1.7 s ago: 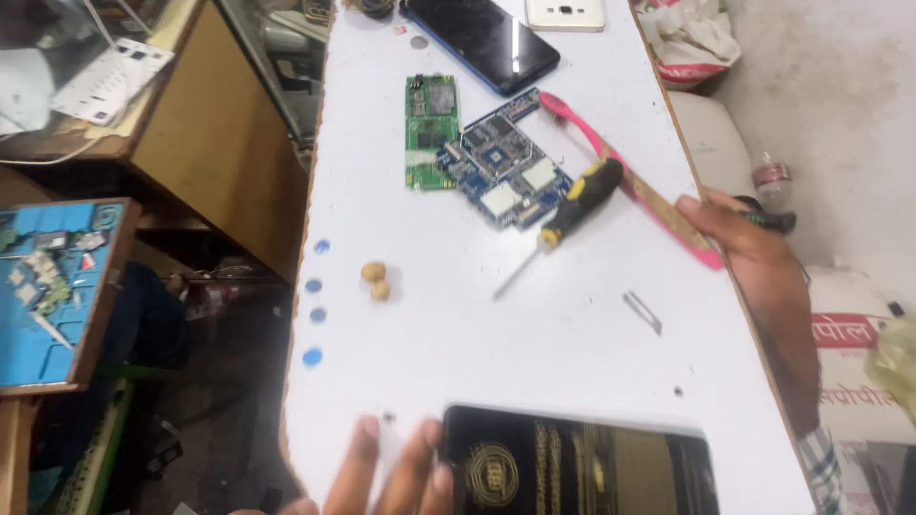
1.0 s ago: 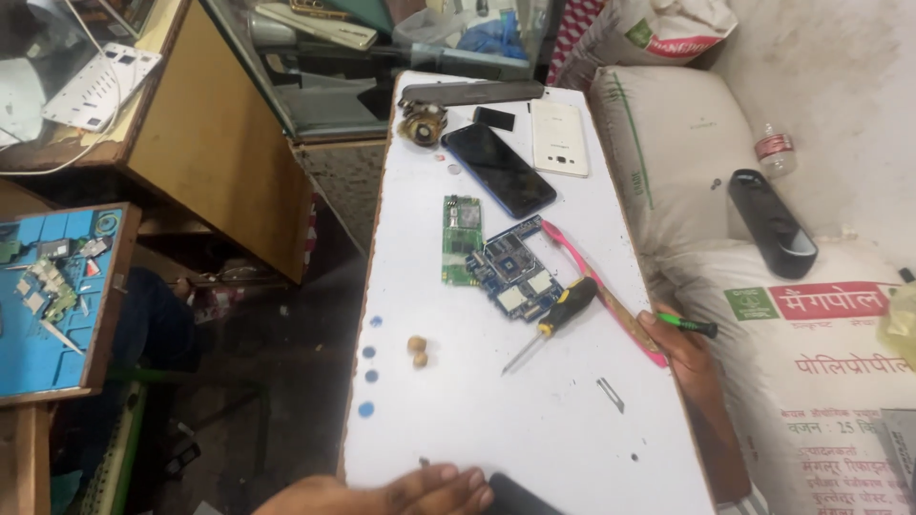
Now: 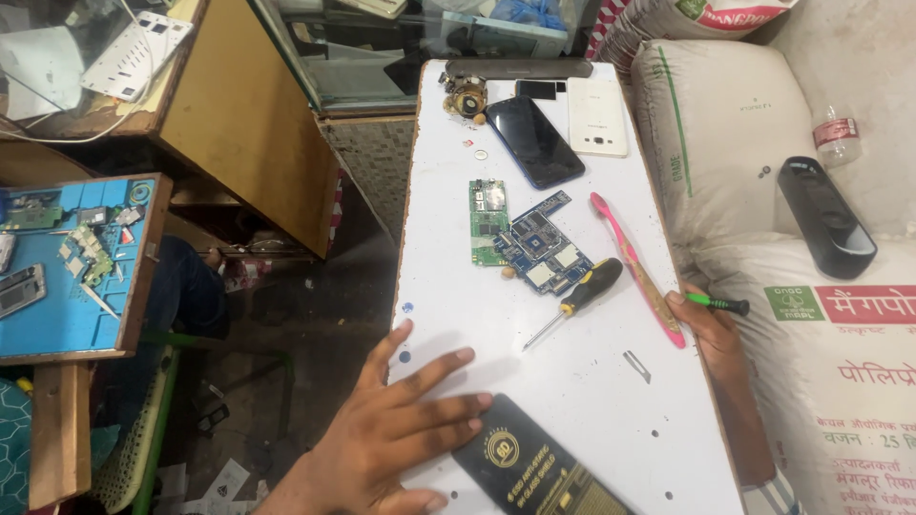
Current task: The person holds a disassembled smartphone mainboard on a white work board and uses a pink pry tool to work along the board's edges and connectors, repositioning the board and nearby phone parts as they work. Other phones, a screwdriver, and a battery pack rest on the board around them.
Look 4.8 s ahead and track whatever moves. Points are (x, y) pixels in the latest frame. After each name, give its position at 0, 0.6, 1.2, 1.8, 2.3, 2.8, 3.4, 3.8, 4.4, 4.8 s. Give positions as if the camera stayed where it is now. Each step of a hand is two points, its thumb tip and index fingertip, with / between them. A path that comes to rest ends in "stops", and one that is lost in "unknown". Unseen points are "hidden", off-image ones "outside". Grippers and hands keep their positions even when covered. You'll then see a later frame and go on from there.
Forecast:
white work board: (537, 243) (546, 249) (537, 249) (521, 257) (526, 279) (508, 278) (498, 281) (502, 280) (502, 319) (533, 301)
green-handled screwdriver: (710, 302) (705, 300) (681, 305) (641, 323) (636, 335) (623, 359) (614, 434) (710, 396) (700, 486) (726, 473)
black and gold screen protector pack: (537, 469) (544, 413) stops
left hand: (457, 492)/(477, 433) (446, 383)/(422, 327) (444, 375)/(424, 324) (437, 368)/(423, 334) (446, 376)/(430, 346) (428, 370)/(417, 352) (425, 364)/(418, 350) (431, 334)/(436, 331) (424, 371)/(428, 374) (455, 364)/(455, 383)
right hand: (680, 308)/(663, 298) (675, 299)/(658, 289) (654, 302)/(643, 293) (615, 320)/(606, 307) (616, 321)/(620, 305) (605, 344)/(611, 328) (580, 428)/(609, 377) (689, 380)/(688, 376) (662, 466)/(655, 475) (692, 447)/(681, 459)

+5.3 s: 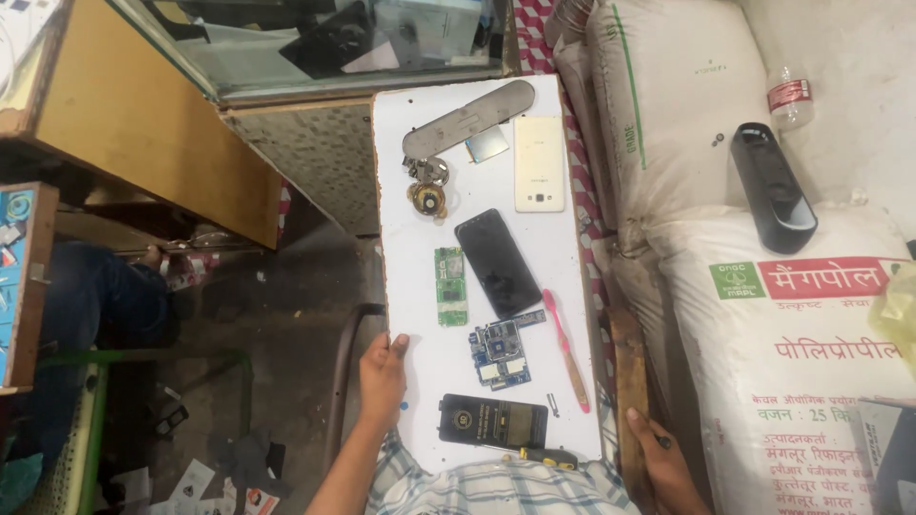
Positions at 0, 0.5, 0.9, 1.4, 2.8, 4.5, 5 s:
green-handled screwdriver: (660, 438) (665, 434) (666, 433) (681, 451) (591, 338) hidden (664, 402)
left hand: (405, 336)/(411, 342) (406, 334)/(413, 335) (407, 340)/(411, 341) (422, 361)/(423, 361) (406, 318)/(413, 329) unknown
right hand: (634, 412)/(616, 415) (637, 408)/(620, 421) (630, 412)/(623, 425) (643, 428)/(636, 436) (569, 320)/(590, 295) unknown

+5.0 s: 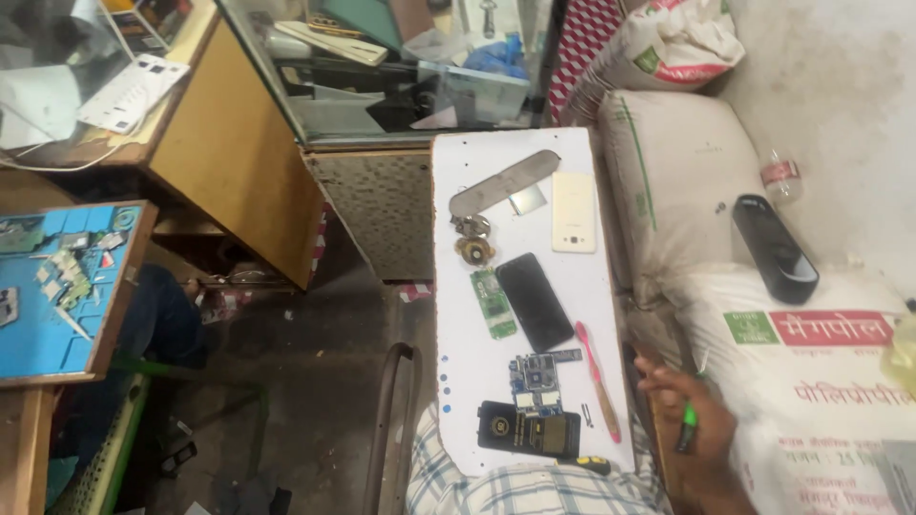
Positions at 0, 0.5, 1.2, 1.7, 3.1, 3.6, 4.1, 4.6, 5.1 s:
green-handled screwdriver: (690, 418) (646, 413) (643, 394) (600, 373) (599, 360) (549, 360) (514, 386) (510, 385) (536, 357)
blue circuit board: (537, 382) (537, 382) (537, 382) (537, 381) (502, 339) (491, 332) (486, 333) (484, 333) (480, 328)
right hand: (669, 396)/(662, 374) (622, 399)/(617, 386) (656, 383)/(622, 371) (579, 389)/(571, 363) (571, 380)/(571, 350) (551, 384)/(523, 367) (525, 381)/(496, 363) (520, 383)/(496, 362) (534, 387)/(509, 358)

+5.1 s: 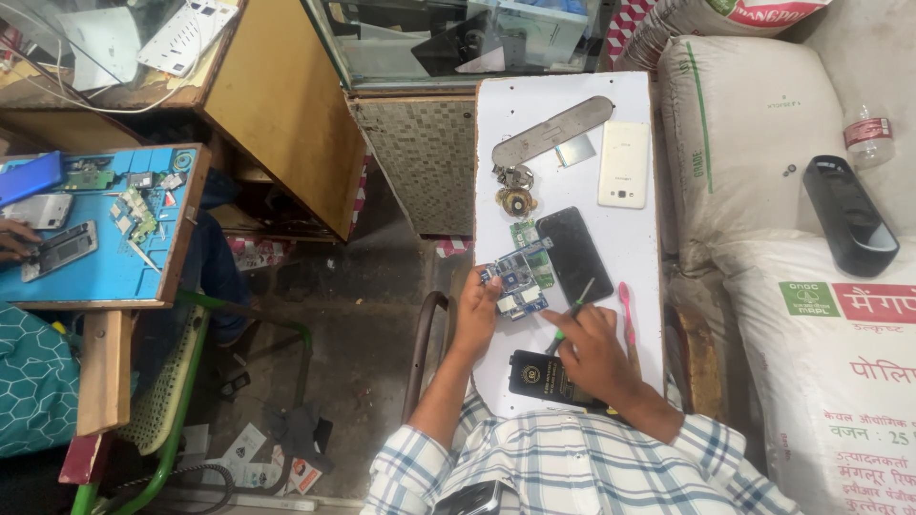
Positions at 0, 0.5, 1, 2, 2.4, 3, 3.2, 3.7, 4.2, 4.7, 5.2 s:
green-handled screwdriver: (572, 312) (636, 235) (587, 201) (588, 213) stops
pink toothbrush: (630, 336) (630, 336) (630, 336) (630, 336) (630, 336) (630, 318) (605, 328) (574, 300) (577, 300) (572, 307) (573, 297)
right hand: (569, 342)/(545, 311) (625, 249)/(648, 197) (595, 213)/(594, 199) (615, 244)/(624, 221) (617, 327)/(629, 293) (624, 320)/(625, 291) (597, 324)/(590, 298) (567, 303)/(558, 279) (566, 297)/(564, 275) (559, 303)/(553, 279) (558, 292)/(555, 269)

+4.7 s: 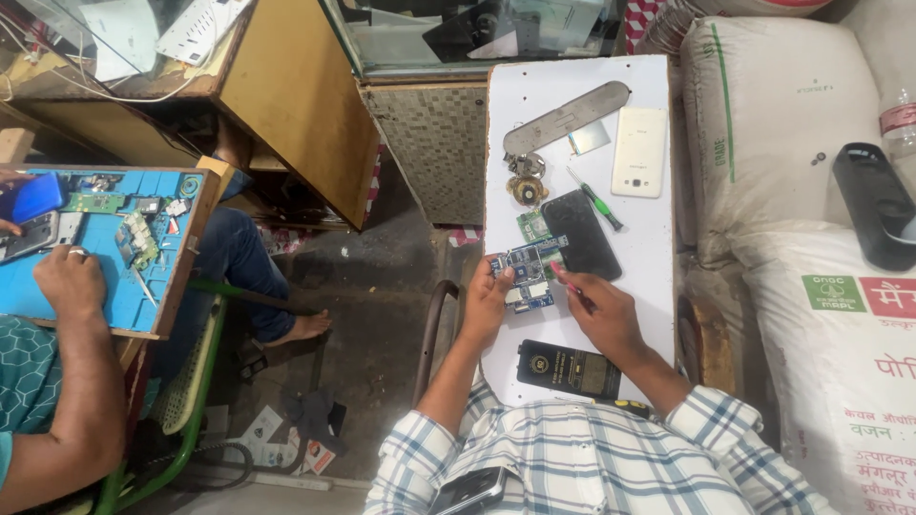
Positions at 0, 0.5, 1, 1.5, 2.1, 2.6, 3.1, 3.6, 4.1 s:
blue circuit board: (525, 276) (524, 276) (523, 266) (509, 268) (531, 254) (535, 240) (523, 258) (528, 263) (527, 274)
pink toothbrush: (581, 298) (583, 288) (592, 275) (593, 264) (588, 249) (589, 238) (600, 274) (576, 274) (584, 286)
black smartphone: (581, 237) (581, 237) (579, 227) (577, 225) (577, 222) (579, 213) (584, 221) stops
left hand: (510, 268)/(513, 255) (509, 267)/(513, 255) (504, 263)/(508, 252) (490, 265)/(495, 253) (516, 245)/(519, 221) (518, 230)/(524, 211) (502, 255)/(508, 243) (504, 259)/(518, 248) (509, 264)/(526, 249)
right hand: (569, 293)/(563, 269) (569, 282)/(566, 259) (575, 266)/(572, 243) (578, 262)/(577, 223) (566, 259)/(574, 220) (568, 247)/(576, 204) (588, 275)/(590, 250) (574, 287)/(561, 265) (581, 285)/(584, 273)

